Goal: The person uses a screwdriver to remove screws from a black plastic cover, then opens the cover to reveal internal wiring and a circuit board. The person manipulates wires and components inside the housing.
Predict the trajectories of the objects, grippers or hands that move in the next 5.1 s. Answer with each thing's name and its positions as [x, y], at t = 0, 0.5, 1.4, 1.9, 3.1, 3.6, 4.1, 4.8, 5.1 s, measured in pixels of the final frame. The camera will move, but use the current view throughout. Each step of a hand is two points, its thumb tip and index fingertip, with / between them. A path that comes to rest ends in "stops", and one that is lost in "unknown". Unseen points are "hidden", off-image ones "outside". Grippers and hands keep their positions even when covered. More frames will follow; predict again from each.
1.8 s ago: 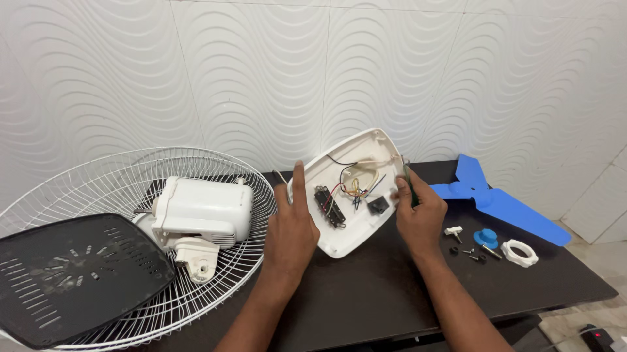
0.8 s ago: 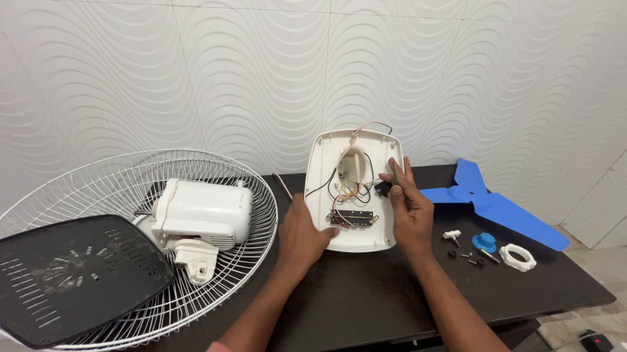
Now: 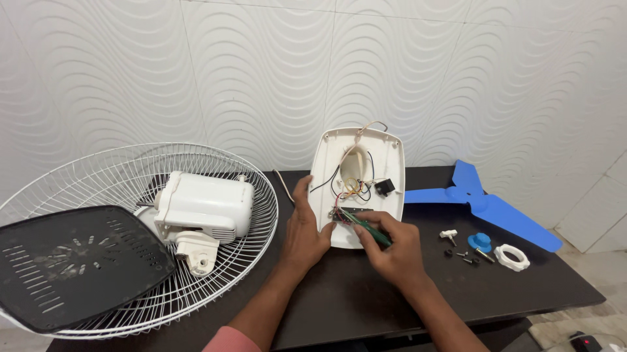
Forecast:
green-handled screwdriver: [368, 228] [366, 230] [362, 233] [358, 230] [353, 225] [342, 230] [344, 224] [349, 223] [350, 223]
left hand: [335, 223]/[309, 180] [335, 225]/[331, 209] [333, 223]/[331, 210] [334, 223]/[331, 210] [334, 221]/[330, 210] [332, 222]/[329, 210] [332, 222]/[329, 210] [331, 221]/[329, 209] [330, 221]/[329, 215]
right hand: [358, 229]/[360, 212] [352, 224]/[355, 221] [351, 228]/[353, 224] [343, 225]/[354, 226] [343, 222]/[347, 222] [339, 236]/[345, 232] [337, 222]/[352, 239] [347, 225]/[352, 226] [352, 219]/[355, 228]

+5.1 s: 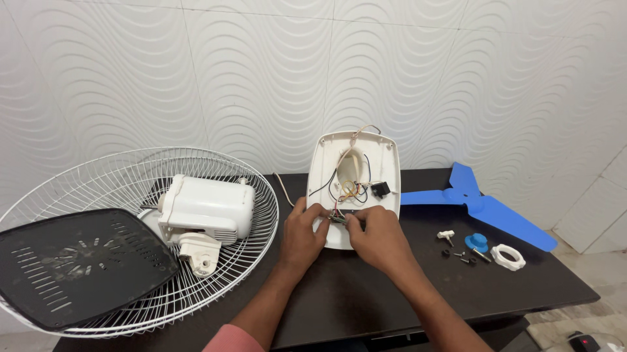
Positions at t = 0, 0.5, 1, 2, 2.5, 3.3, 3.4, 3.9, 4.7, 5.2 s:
green-handled screwdriver: [348, 222] [362, 228] [356, 232] [347, 227] [343, 224] [409, 212] [409, 218] [400, 221] [385, 229] [381, 233]
right hand: [349, 218]/[352, 227] [352, 225]/[355, 220] [346, 228]/[350, 222] [338, 227]/[341, 230] [344, 235]/[336, 223] [407, 206]/[400, 208] [405, 213]/[399, 213] [395, 215]/[395, 214] [376, 225]/[378, 224] [376, 229]/[375, 228]

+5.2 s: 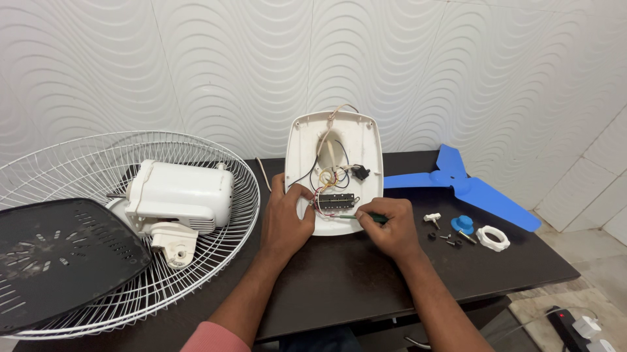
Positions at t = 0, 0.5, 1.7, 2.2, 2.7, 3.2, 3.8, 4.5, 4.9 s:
green-handled screwdriver: [366, 217] [367, 217] [367, 216] [378, 213] [400, 196] [404, 194] [389, 192] [348, 216] [358, 202]
small black capacitor with wires: [361, 172] [361, 172] [361, 172] [361, 172] [361, 172] [355, 176] [329, 155] hidden hidden
left hand: [309, 207]/[308, 197] [310, 207]/[309, 197] [316, 204]/[310, 196] [336, 209]/[310, 191] [348, 197]/[342, 175] [358, 188]/[357, 169] [324, 162]/[321, 145] [315, 198]/[303, 192] [309, 206]/[318, 196]
right hand: [361, 213]/[360, 212] [362, 214]/[361, 212] [362, 212]/[362, 210] [371, 206]/[372, 207] [399, 188]/[400, 189] [401, 184]/[403, 187] [386, 185]/[385, 184] [330, 222]/[347, 200] [355, 207]/[358, 199]

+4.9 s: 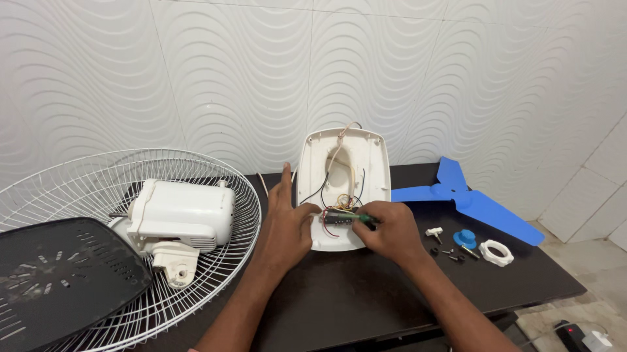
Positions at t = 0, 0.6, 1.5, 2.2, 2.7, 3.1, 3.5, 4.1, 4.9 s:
green-handled screwdriver: [361, 218] [365, 215] [349, 232] [350, 224] [348, 222] [344, 224] [340, 226] [350, 232] [355, 227]
left hand: [311, 223]/[320, 213] [324, 211]/[321, 208] [309, 198]/[316, 215] [309, 201]/[318, 215] [313, 227]/[317, 214] [317, 224]/[318, 214] stops
right hand: [357, 223]/[360, 215] [355, 207]/[357, 200] [342, 228]/[344, 225] [338, 212]/[340, 216] [335, 209]/[346, 235] [334, 217]/[346, 235] [337, 227]/[349, 235] [341, 228]/[343, 225] [342, 221]/[344, 224]

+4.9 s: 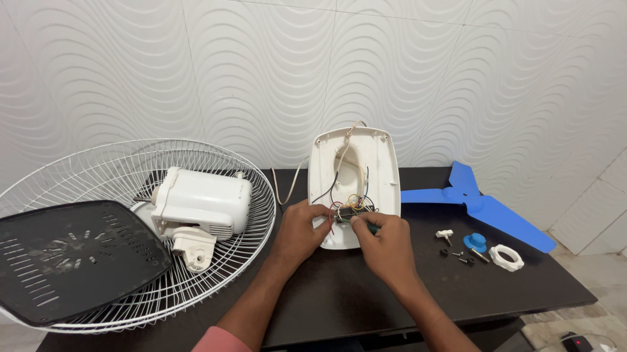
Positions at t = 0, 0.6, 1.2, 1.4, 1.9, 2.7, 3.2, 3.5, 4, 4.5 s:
green-handled screwdriver: [366, 226] [365, 225] [361, 227] [360, 227] [360, 225] [345, 225] [353, 229] [350, 228] [344, 227] [344, 225]
right hand: [354, 219]/[355, 222] [353, 217]/[355, 220] [349, 218]/[350, 221] [349, 219]/[350, 221] [348, 218]/[351, 230] [347, 246]/[348, 237] [345, 223]/[352, 232] [345, 241]/[342, 231] [347, 224]/[355, 243] [344, 240]/[340, 222]

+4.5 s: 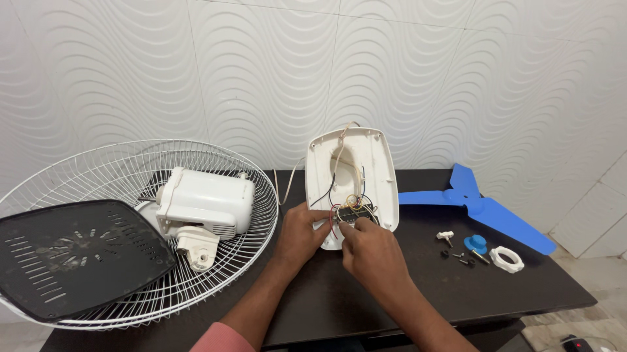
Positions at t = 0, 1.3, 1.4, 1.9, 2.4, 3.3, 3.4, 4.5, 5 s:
green-handled screwdriver: [346, 225] [356, 237] [354, 234] [353, 234] [354, 241] [401, 226] [405, 226] [360, 231] [454, 254]
right hand: [346, 240]/[342, 222] [347, 232]/[349, 225] [347, 228]/[350, 232] [346, 230]/[351, 226] [350, 240]/[345, 231] [375, 228]/[378, 228] [378, 230]/[380, 228] [363, 237]/[371, 234] [440, 257]/[447, 252]

